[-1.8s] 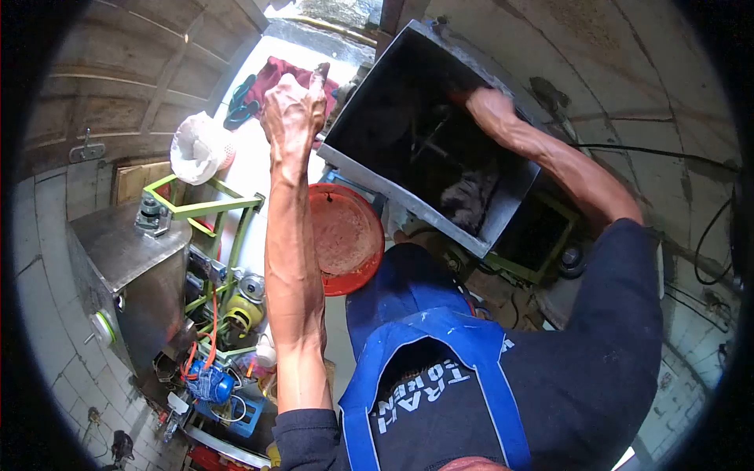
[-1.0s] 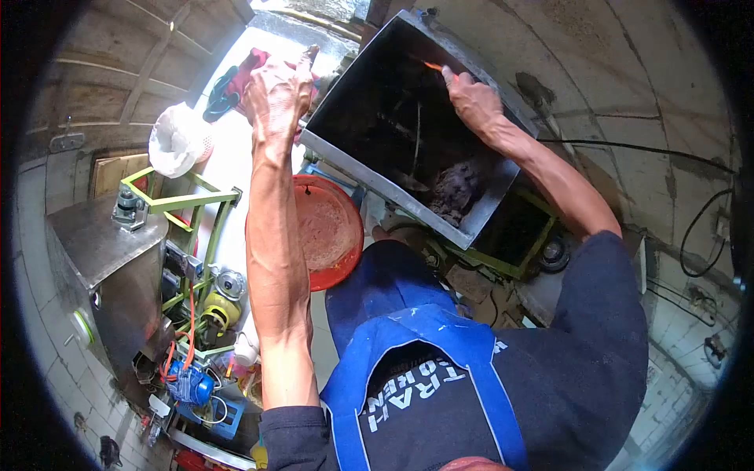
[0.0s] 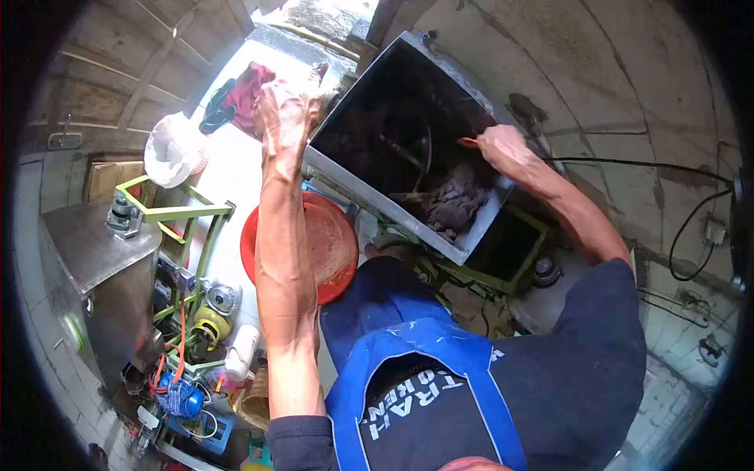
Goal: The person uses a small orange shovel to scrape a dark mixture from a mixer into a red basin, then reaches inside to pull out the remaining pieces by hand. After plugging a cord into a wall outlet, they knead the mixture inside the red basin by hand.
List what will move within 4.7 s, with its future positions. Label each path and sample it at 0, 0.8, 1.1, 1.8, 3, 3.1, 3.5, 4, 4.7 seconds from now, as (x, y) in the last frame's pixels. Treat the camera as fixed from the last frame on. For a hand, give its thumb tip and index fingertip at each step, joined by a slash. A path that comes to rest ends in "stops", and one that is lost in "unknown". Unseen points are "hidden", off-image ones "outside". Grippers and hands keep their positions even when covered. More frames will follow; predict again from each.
small orange shovel: (469, 142) (522, 165) (506, 213) (458, 192) (471, 198) (487, 202) (489, 211) (467, 194) (447, 219)
metal mixer tub: (415, 144) (428, 146) (433, 147) (433, 150) stops
left hand: (326, 69)/(299, 81) (320, 69)/(291, 80) (316, 69)/(291, 84) (308, 87)/(286, 80) (319, 71)/(291, 89) (320, 71)/(289, 89) stops
right hand: (480, 138)/(488, 144) (561, 180)/(551, 168) (542, 220)/(540, 219) (480, 204)/(480, 205) (493, 193)/(493, 196) (515, 196)/(512, 200) (518, 205)/(522, 207) (478, 192)/(486, 195) (455, 220)/(459, 221)

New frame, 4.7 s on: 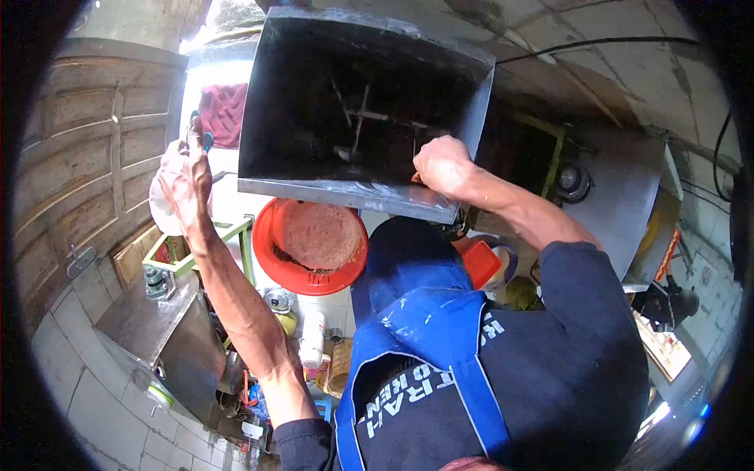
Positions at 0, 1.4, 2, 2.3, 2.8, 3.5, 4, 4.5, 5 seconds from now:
small orange shovel: (417, 178) (451, 149) (442, 181) (406, 167) (445, 129) (421, 168) (476, 156) (453, 160) (475, 189)
left hand: (196, 124)/(188, 146) (203, 137)/(190, 131) (200, 131)/(188, 144) (192, 146)/(190, 146) (186, 139)/(186, 142) (191, 144)/(187, 145) (192, 133)/(187, 152) (194, 127)/(185, 142) (198, 125)/(187, 135)
right hand: (425, 175)/(434, 174) (476, 142)/(483, 143) (477, 174)/(482, 172) (421, 159)/(426, 157) (487, 129)/(490, 127) (462, 169)/(459, 167) (520, 167)/(522, 159) (492, 171)/(495, 168) (530, 206)/(512, 197)

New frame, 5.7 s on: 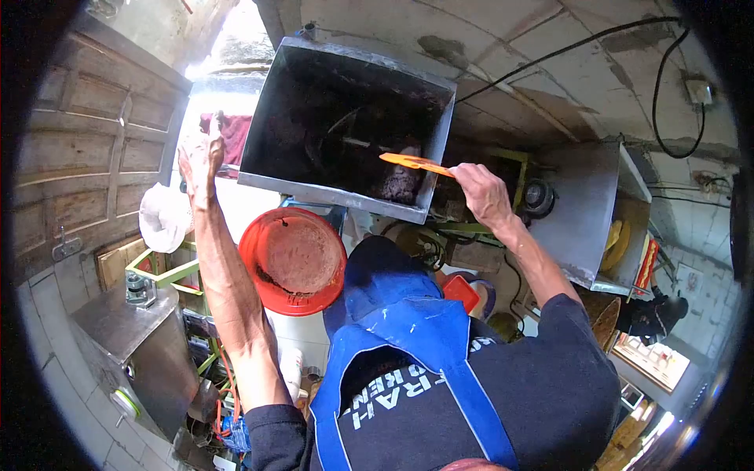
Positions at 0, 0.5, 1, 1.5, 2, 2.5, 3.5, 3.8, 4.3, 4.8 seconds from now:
small orange shovel: (418, 164) (453, 196) (432, 192) (424, 181) outside outside outside stops
metal mixer tub: (350, 130) (349, 130) (348, 131) (343, 130) (338, 125) (334, 125) (357, 129) (355, 128) (347, 128) (349, 129)
black power cord with white plug: (657, 139) (657, 139) (657, 139) (657, 139) (657, 139) (657, 139) (657, 139) (642, 105) (615, 106) (510, 7)
right hand: (461, 181)/(455, 169) (506, 209)/(485, 202) (457, 198)/(462, 196) (468, 181)/(463, 175) (346, 0)/outside (305, 15)/(309, 8) unknown

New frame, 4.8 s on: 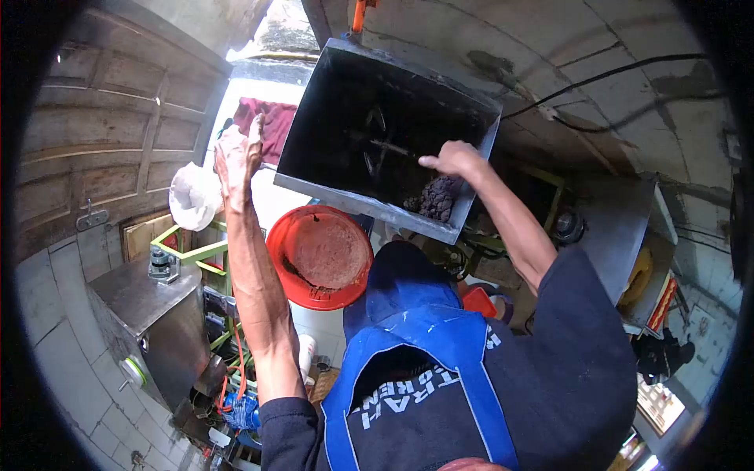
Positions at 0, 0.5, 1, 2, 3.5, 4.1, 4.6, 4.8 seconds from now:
lump of dark mixture: hidden hidden hidden hidden (348, 196) (322, 258) (328, 257) (328, 257)
left hand: (257, 118)/(240, 132) (259, 117)/(242, 133) (263, 122)/(242, 135) (267, 125)/(246, 131) (230, 129)/(243, 128) (284, 288)/(289, 291) (246, 119)/(245, 119) (258, 128)/(235, 128)
right hand: (422, 165)/(449, 154) (400, 202)/(417, 195) (402, 206)/(408, 205) (324, 179)/(329, 178) (330, 190)/(317, 199) (318, 262)/(318, 251) (411, 140)/(412, 135) (401, 133)/(399, 125)

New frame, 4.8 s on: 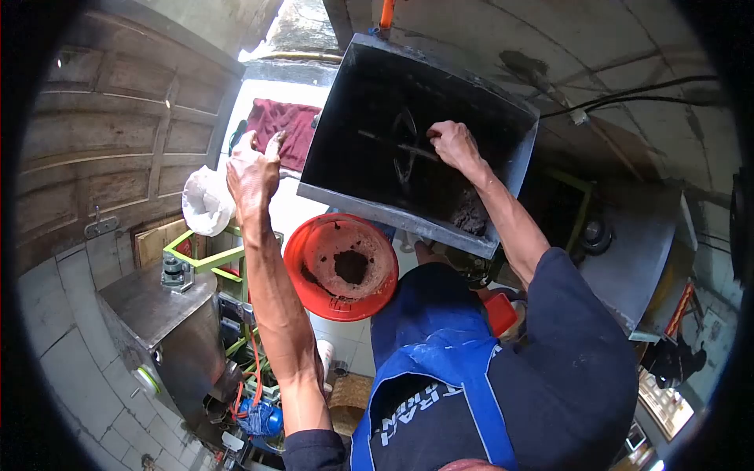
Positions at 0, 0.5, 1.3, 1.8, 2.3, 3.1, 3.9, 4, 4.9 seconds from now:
small orange shovel: (388, 13) (388, 13) (446, 141) (418, 104) (458, 114) (413, 145) (380, 146) (377, 142) (456, 160)
left hand: (278, 133)/(251, 133) (279, 138)/(258, 140) (287, 136)/(263, 136) stops
right hand: (433, 138)/(430, 129) (411, 55)/(417, 51) (470, 150)/(471, 154) (432, 114)/(431, 117) (479, 139)/(480, 135) (429, 151)/(435, 155) (390, 152)/(392, 152) (393, 137)/(396, 138) (473, 158)/(477, 158)

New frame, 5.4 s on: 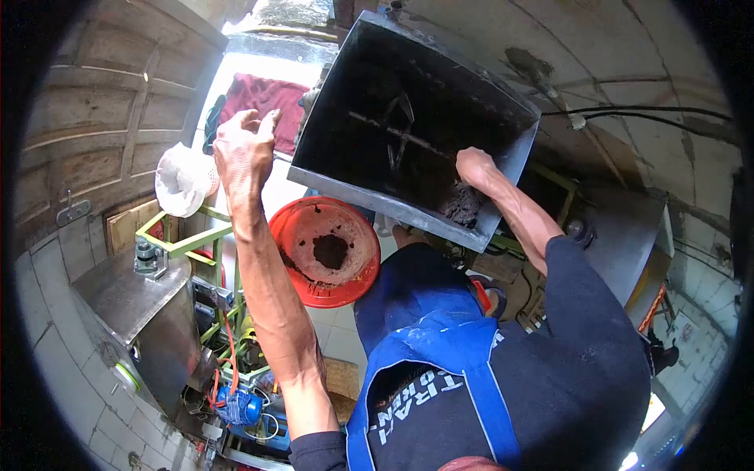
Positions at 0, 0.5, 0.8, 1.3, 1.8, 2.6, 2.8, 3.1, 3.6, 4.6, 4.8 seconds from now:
small orange shovel: (451, 156) (449, 161) (432, 185) (418, 169) (382, 186) (360, 152) (354, 143) (350, 147) (345, 153) (368, 117) (393, 89)
right hand: (464, 165)/(463, 165) (468, 170)/(470, 170) (447, 182)/(450, 185) (437, 165)/(437, 165) (411, 197)/(407, 196) (352, 169)/(352, 169) (366, 143)/(373, 135) (339, 136)/(337, 136) (355, 148)/(358, 143) (396, 111)/(395, 110) (424, 91)/(422, 86)

